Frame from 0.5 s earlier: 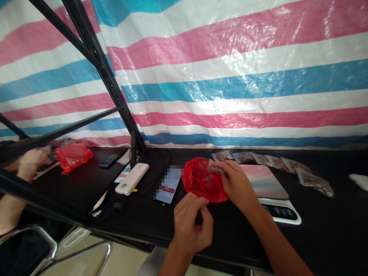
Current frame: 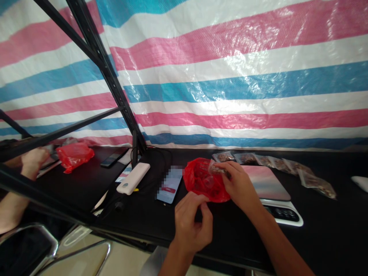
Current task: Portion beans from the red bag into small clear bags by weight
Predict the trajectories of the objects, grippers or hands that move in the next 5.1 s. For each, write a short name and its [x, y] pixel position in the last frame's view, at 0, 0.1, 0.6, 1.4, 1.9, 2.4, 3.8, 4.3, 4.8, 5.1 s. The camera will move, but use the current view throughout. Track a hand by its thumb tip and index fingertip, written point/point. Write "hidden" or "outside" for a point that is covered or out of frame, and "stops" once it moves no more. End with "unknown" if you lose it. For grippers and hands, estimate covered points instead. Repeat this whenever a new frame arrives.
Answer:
small clear zip bag: [217, 168] [220, 167] [203, 177] [263, 181] [264, 184] [264, 184] [263, 178] [213, 184] [210, 188] [209, 189]
left hand: [202, 203]/[211, 204] [202, 200]/[211, 201] [198, 181]/[203, 172] [222, 194]/[234, 190] [217, 199]/[226, 201] [223, 198]/[234, 200] [227, 198]/[239, 201] [203, 178]/[207, 170] [203, 181]/[208, 189] [202, 179]/[208, 184]
right hand: [223, 172]/[214, 167] [223, 170]/[217, 165] [205, 186]/[209, 173] [263, 167]/[267, 162] [286, 163]/[279, 162] [289, 163]/[281, 162] [253, 172]/[258, 163] [220, 182]/[215, 170] [218, 177]/[215, 179] [210, 179]/[209, 182]

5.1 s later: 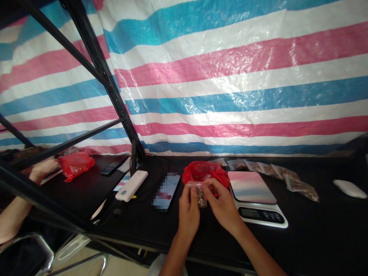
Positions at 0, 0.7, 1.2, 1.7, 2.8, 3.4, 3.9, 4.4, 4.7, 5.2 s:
small clear plastic cup: [211, 183] [211, 183] [211, 183] [211, 183] [211, 183] [211, 183] [213, 188] [303, 185] [311, 190] [326, 201]
small clear zip bag: [200, 194] [209, 196] [219, 196] [220, 196] [253, 176] [307, 203] stops
red plastic bag: [205, 176] [205, 176] [205, 176] [205, 176] [205, 176] [205, 184] [203, 189] [206, 186] [200, 188] [205, 183]
left hand: [194, 185]/[201, 190] [205, 187]/[205, 188] [215, 188]/[215, 188] [214, 187]/[212, 187] [198, 190]/[200, 193] [206, 201]/[211, 203] [203, 206]/[211, 210] [203, 199]/[209, 200] [194, 193]/[198, 191] [201, 196]/[207, 196]
right hand: [201, 185]/[201, 187] [209, 185]/[207, 187] [216, 185]/[214, 187] [215, 186]/[213, 188] [263, 172]/[252, 164] [251, 179]/[243, 176] [208, 188]/[203, 183] [309, 178]/[303, 179] unknown

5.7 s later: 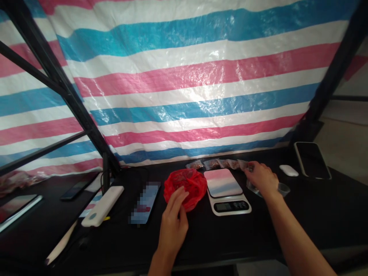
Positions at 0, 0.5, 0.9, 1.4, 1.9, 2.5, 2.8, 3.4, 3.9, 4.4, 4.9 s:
small clear zip bag: [248, 168] [238, 161] [198, 189] [189, 188] [186, 186] [179, 185] [177, 188] [174, 192] [175, 187] [181, 186] [180, 188]
left hand: [180, 205]/[190, 194] [193, 205]/[202, 201] [202, 200]/[198, 196] [196, 195]/[194, 197] [192, 198]/[193, 197] [189, 196]/[190, 191] [186, 195]/[189, 191] [178, 195]/[179, 199] [169, 188]/[170, 191] [185, 197]/[176, 179] [188, 207]/[174, 181]
right hand: [247, 169]/[249, 164] [244, 155]/[251, 150] [194, 191]/[196, 182] [189, 194]/[189, 182] [187, 191]/[189, 183] [183, 192]/[186, 183] [182, 191]/[184, 181] [182, 189]/[181, 184] [188, 180]/[188, 176] [186, 184]/[188, 180] [185, 184]/[188, 183]

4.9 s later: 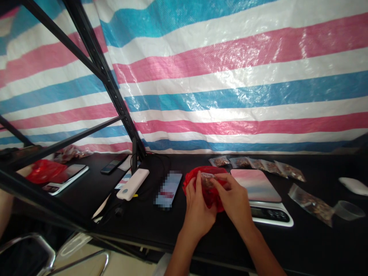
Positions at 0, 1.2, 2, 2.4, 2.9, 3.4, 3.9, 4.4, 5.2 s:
small clear zip bag: [311, 205] [311, 205] [311, 205] [311, 205] [311, 205] [311, 205] [298, 198] [288, 183] [217, 181]
small clear zip bag: [207, 181] [208, 179] [207, 179] [210, 176] [235, 173] [311, 182] [309, 189] stops
red plastic bag: [206, 186] [206, 186] [206, 186] [206, 186] [206, 186] [214, 187] [213, 187] [207, 186] [207, 186]
left hand: [212, 201]/[199, 172] [209, 185]/[203, 172] [205, 185]/[201, 172] [203, 184]/[204, 174] [213, 187]/[212, 171] [205, 186]/[208, 175] [202, 186]/[207, 179] [222, 194]/[229, 196] [218, 187]/[217, 190]
right hand: [213, 178]/[214, 177] [216, 179]/[217, 183] [215, 180]/[215, 184] [231, 175]/[228, 174] [248, 174]/[249, 171] [321, 185]/[318, 179] [293, 198]/[286, 190] [288, 178]/[278, 171] [220, 192]/[214, 187]

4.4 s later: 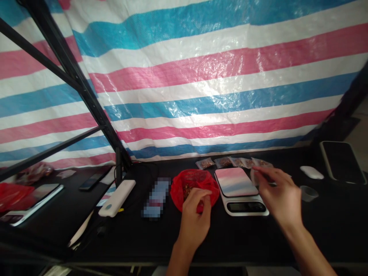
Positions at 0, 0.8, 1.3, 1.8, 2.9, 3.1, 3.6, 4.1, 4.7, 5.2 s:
small clear zip bag: [257, 178] [198, 184] [195, 185] [193, 185] [189, 184] [188, 184] [189, 185] [192, 184] [192, 179] [194, 183]
left hand: [206, 196]/[213, 196] [201, 189]/[202, 193] [203, 193]/[200, 198] [200, 192]/[196, 200] [197, 189]/[194, 197] [197, 189]/[194, 197] [198, 188]/[195, 197] [196, 187]/[195, 198] [185, 182]/[187, 187] [198, 190]/[186, 173]
right hand: [259, 173]/[252, 168] [204, 194]/[198, 190] [205, 195]/[200, 190] [202, 196]/[195, 187] [199, 194]/[192, 183] [198, 193]/[192, 182] [198, 192]/[191, 181] [199, 189]/[197, 177] [204, 182]/[203, 173] [201, 181]/[200, 176]

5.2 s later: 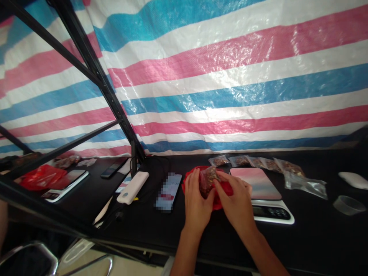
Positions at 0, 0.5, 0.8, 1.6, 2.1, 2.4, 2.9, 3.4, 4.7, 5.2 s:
small clear zip bag: [208, 180] [205, 180] [205, 179] [207, 180] [205, 182] [207, 181] [300, 182] stops
small clear zip bag: [289, 168] [289, 168] [289, 168] [289, 168] [289, 168] [289, 168] [289, 168] [289, 168] [207, 164] [201, 171]
left hand: [211, 187]/[200, 169] [205, 187]/[201, 173] [205, 188]/[200, 172] [206, 188]/[198, 171] [204, 187]/[201, 173] [206, 188]/[197, 169] [202, 183]/[195, 170] [201, 183]/[198, 171] [216, 171]/[215, 172] [206, 176]/[209, 177]
right hand: [216, 179]/[215, 173] [214, 184]/[211, 178] [214, 186]/[211, 183] [217, 183]/[214, 180] [215, 185]/[211, 180] [219, 182]/[215, 178] [324, 184]/[334, 174] [288, 186]/[279, 181] [214, 173]/[216, 165] [207, 174]/[208, 169]

